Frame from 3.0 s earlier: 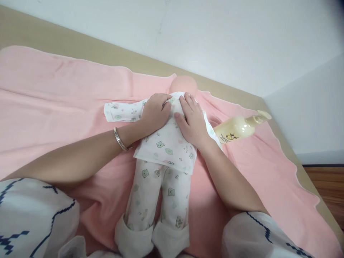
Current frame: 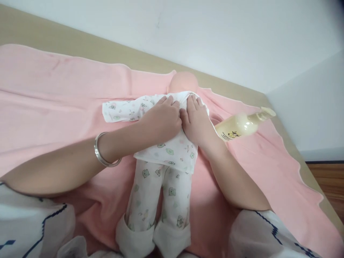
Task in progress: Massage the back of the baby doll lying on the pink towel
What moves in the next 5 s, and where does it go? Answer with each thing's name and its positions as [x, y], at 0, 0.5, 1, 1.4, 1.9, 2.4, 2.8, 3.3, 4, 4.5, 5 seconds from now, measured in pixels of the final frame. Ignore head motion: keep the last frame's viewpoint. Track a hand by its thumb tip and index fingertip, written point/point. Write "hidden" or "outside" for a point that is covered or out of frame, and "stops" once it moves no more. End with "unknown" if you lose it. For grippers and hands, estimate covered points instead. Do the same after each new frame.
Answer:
left hand: [175, 119]/[177, 118] [174, 106]/[174, 106] [175, 117]/[175, 112] [173, 104]/[172, 106] [173, 105]/[173, 101] [174, 108]/[173, 102] [174, 107]/[177, 108] [178, 118]/[181, 120] [175, 107]/[174, 98] stops
right hand: [182, 110]/[185, 97] [177, 121]/[180, 105] [181, 110]/[183, 96] [175, 121]/[178, 104] [181, 108]/[185, 95] [181, 109]/[183, 96] [178, 117]/[183, 101] [185, 107]/[185, 101] [182, 114]/[180, 104] [185, 109]/[187, 97] [185, 109]/[186, 97]

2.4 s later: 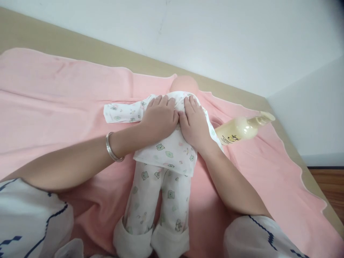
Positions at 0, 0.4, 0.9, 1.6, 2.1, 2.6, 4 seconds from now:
left hand: [174, 111]/[173, 105] [174, 110]/[178, 111] [178, 121]/[181, 122] [175, 109]/[175, 101] [176, 110]/[176, 99] [176, 110]/[176, 99] [176, 116]/[179, 113]
right hand: [181, 111]/[183, 99] [178, 119]/[183, 104] [185, 110]/[186, 104] [182, 117]/[181, 106] [185, 112]/[187, 100] [185, 111]/[187, 100] [183, 110]/[181, 105]

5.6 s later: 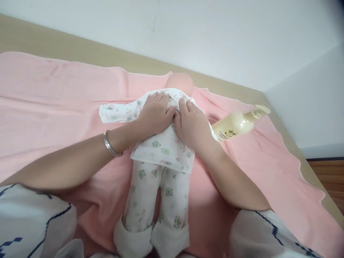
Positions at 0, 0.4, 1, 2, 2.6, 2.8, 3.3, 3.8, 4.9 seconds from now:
left hand: [171, 106]/[169, 103] [170, 111]/[168, 115] [173, 107]/[170, 103] [171, 109]/[172, 105] [172, 107]/[171, 102] [173, 107]/[172, 100] stops
right hand: [177, 114]/[179, 100] [180, 112]/[180, 101] [178, 116]/[183, 102] [178, 110]/[177, 99] [179, 110]/[178, 97] [178, 110]/[177, 97] [179, 111]/[178, 97] [178, 111]/[177, 97] [180, 112]/[176, 94]

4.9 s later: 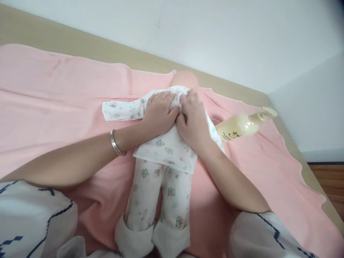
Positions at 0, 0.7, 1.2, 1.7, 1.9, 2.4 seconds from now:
left hand: [176, 105]/[177, 97] [176, 105]/[176, 97] [175, 104]/[175, 97] [253, 57]/[255, 93] [282, 64]/[270, 93] [265, 69]/[263, 108]
right hand: [184, 112]/[180, 93] [197, 108]/[196, 84] [179, 115]/[175, 103] [309, 78]/[329, 32] [332, 68]/[321, 52] [251, 79]/[232, 83]

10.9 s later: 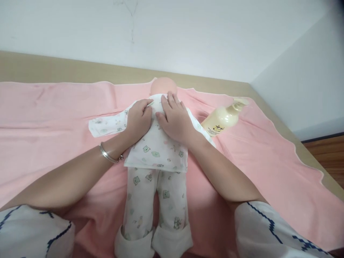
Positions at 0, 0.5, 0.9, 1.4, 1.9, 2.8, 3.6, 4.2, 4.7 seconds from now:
left hand: [148, 107]/[155, 103] [151, 107]/[158, 104] [155, 110]/[158, 117] [155, 127]/[157, 121] [160, 122]/[159, 113] [155, 108]/[158, 106] [156, 112]/[155, 108] [155, 107]/[157, 111] [155, 108]/[155, 100]
right hand: [159, 113]/[162, 98] [161, 112]/[165, 98] [162, 122]/[170, 108] [166, 111]/[171, 102] [167, 111]/[171, 102] [163, 115]/[167, 101] [163, 115]/[165, 110] [161, 124]/[164, 112] [163, 111]/[168, 97]

